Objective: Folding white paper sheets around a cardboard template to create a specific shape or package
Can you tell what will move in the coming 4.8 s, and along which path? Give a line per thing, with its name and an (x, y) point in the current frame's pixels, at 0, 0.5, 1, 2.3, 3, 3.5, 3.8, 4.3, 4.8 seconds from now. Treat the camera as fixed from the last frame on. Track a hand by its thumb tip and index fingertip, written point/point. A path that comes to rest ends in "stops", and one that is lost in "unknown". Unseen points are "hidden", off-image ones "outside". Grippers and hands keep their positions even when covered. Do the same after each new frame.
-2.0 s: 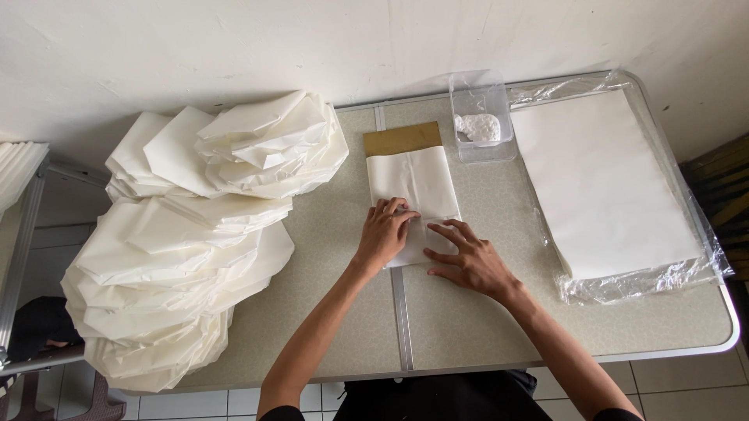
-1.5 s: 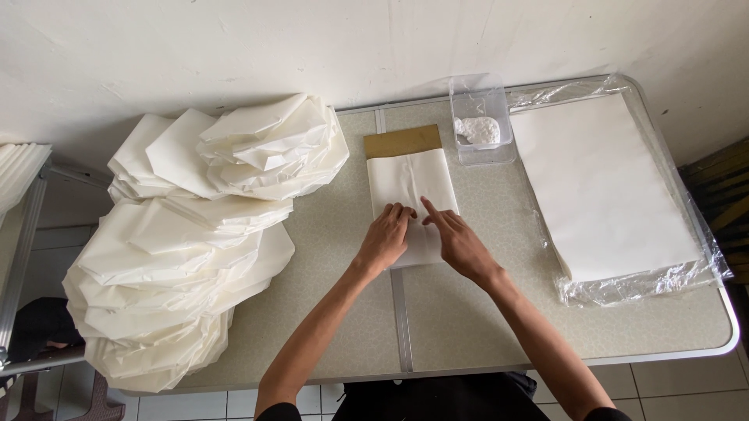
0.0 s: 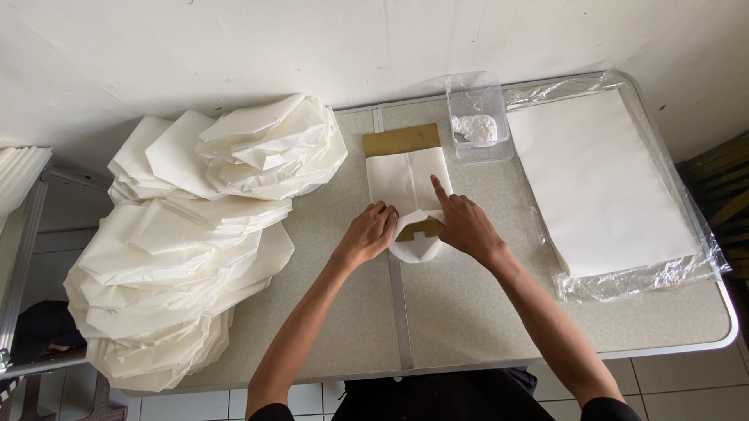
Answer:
left hand: (393, 217)/(396, 222) (407, 221)/(397, 217) (420, 207)/(414, 198) (396, 207)/(407, 189) (388, 228)/(399, 186) (402, 217)/(395, 171) (411, 206)/(393, 164) (411, 187)/(392, 163) (412, 189)/(386, 154)
right hand: (438, 225)/(433, 180) (429, 213)/(435, 175) (431, 213)/(433, 171) (449, 224)/(443, 174) (452, 214)/(443, 187) (442, 206)/(441, 177) (429, 196)/(445, 163) (415, 186)/(451, 154) (393, 222)/(426, 165)

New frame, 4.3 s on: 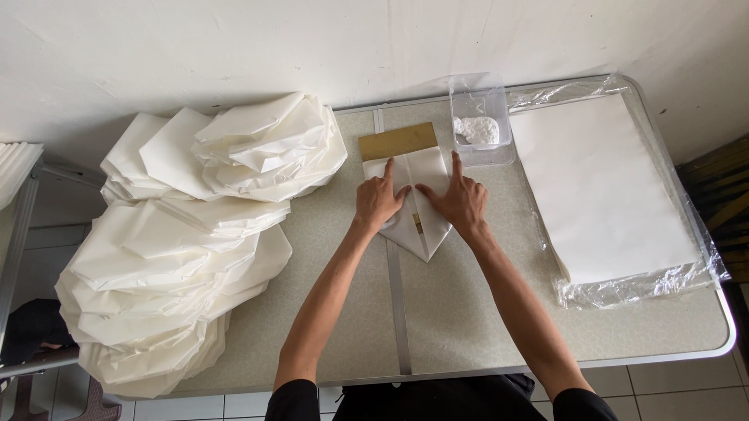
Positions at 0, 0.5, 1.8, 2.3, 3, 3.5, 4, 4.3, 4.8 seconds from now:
left hand: (411, 188)/(392, 162) (412, 189)/(386, 154) (414, 198)/(388, 159) (404, 196)/(391, 162) (402, 194)/(394, 175) (396, 193)/(391, 177) (391, 215)/(390, 212) (395, 211)/(397, 210) (400, 210)/(407, 198)
right hand: (416, 187)/(453, 155) (393, 224)/(428, 166) (431, 202)/(435, 154) (419, 189)/(426, 157) (424, 229)/(424, 181) (426, 242)/(426, 190) (433, 211)/(428, 194) (432, 204)/(431, 196) (432, 201)/(433, 196)

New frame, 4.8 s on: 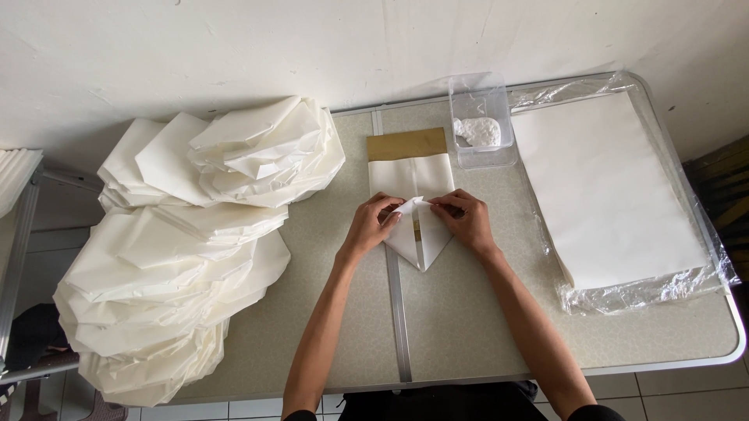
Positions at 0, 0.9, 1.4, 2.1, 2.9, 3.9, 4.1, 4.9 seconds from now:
left hand: (399, 215)/(407, 203) (407, 222)/(413, 216) (411, 226)/(413, 200) (424, 230)/(419, 194) (415, 228)/(414, 219) (423, 211)/(421, 199) (423, 214)/(421, 200) (412, 216)/(412, 215)
right hand: (432, 206)/(433, 201) (434, 222)/(424, 212) (424, 222)/(424, 215) (423, 220)/(422, 208) (423, 225)/(421, 216) (430, 258)/(425, 250) (434, 256)/(430, 253) (437, 225)/(430, 213)

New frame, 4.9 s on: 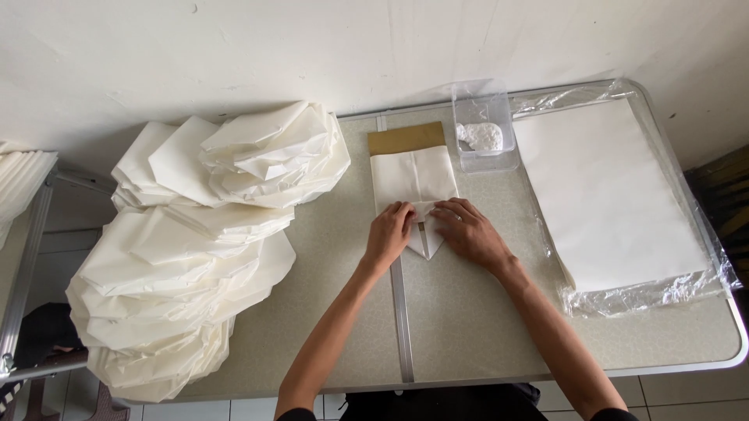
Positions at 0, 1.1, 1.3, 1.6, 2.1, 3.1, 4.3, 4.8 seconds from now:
brown and yellow cardboard template: (406, 139) (404, 138) (404, 139) (404, 138) (405, 139) (416, 135) (414, 140) (399, 122)
left hand: (414, 218)/(414, 217) (418, 258)/(407, 240) (416, 244)/(409, 241) (414, 238)/(411, 236) (414, 227)/(409, 229) (417, 222)/(405, 215) (399, 227)/(372, 212) (394, 226)/(370, 208)
right hand: (438, 227)/(431, 215) (427, 264)/(432, 236) (427, 261)/(432, 235) (427, 247)/(428, 224) (431, 229)/(433, 223) (425, 216)/(430, 211) (441, 216)/(455, 202) (436, 219)/(446, 192)

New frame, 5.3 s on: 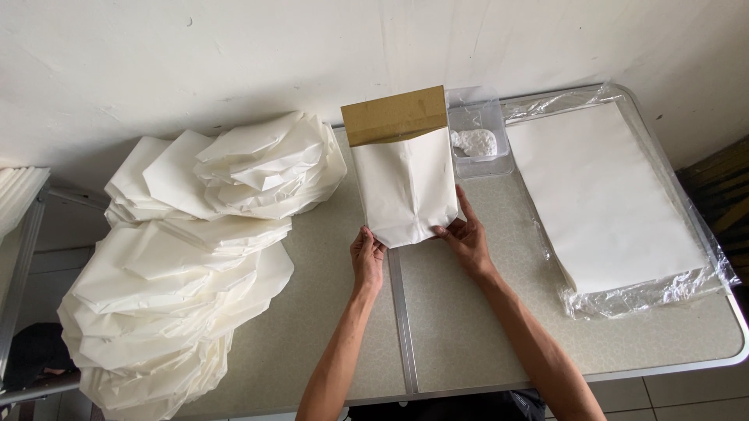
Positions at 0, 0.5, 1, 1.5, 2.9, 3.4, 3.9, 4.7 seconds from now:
brown and yellow cardboard template: (394, 117) (397, 112) (412, 103) (404, 105) (414, 100) (407, 105) (435, 108) (364, 221)
folded white paper bag: (406, 188) (407, 188) (416, 183) (412, 183) (419, 181) (411, 185) (419, 187) (428, 228)
left hand: (364, 229)/(375, 220) (410, 244)/(390, 228) (407, 244)/(405, 239) (397, 244)/(403, 230) (407, 241)/(404, 228) (409, 247)/(397, 229) (407, 244)/(391, 226) (379, 265)/(380, 254)
right hand: (436, 228)/(460, 186) (438, 229)/(441, 206) (444, 223)/(442, 200) (444, 223)/(445, 199) (448, 223)/(452, 197) (440, 228)/(443, 200) (435, 236)/(436, 211) (474, 219)/(467, 206)

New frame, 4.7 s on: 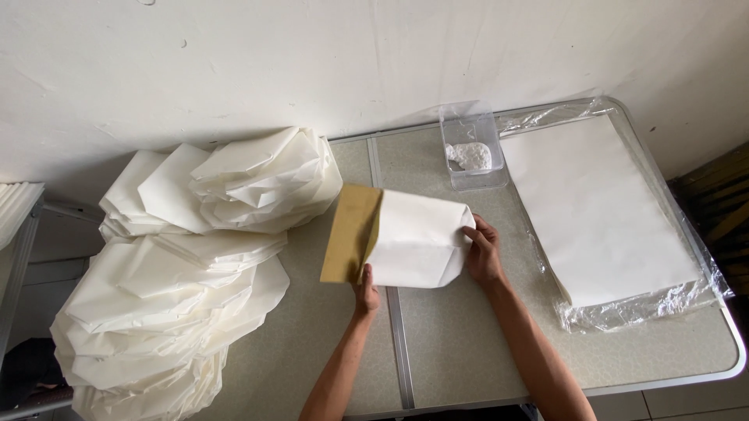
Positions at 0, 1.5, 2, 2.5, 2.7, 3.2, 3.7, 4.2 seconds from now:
brown and yellow cardboard template: (352, 234) (336, 226) (367, 245) (417, 254) (406, 247) (406, 247) (406, 247) (412, 242)
folded white paper bag: (419, 239) (435, 219) (476, 179) (462, 175) (402, 157) (231, 154) (240, 151) (240, 151)
left hand: (372, 274)/(372, 264) (283, 254)/(278, 236) (326, 234)/(330, 239) (388, 248)/(356, 216) (380, 246)/(376, 229) (378, 247)/(377, 240) (388, 252)/(380, 236) (406, 260)/(368, 214)
right hand: (463, 229)/(456, 217) (481, 208)/(466, 221) (521, 204)/(511, 198) (491, 219)/(489, 211) (437, 204)/(432, 196) (243, 175)/(226, 159) (262, 199)/(251, 174) (472, 200)/(471, 185)

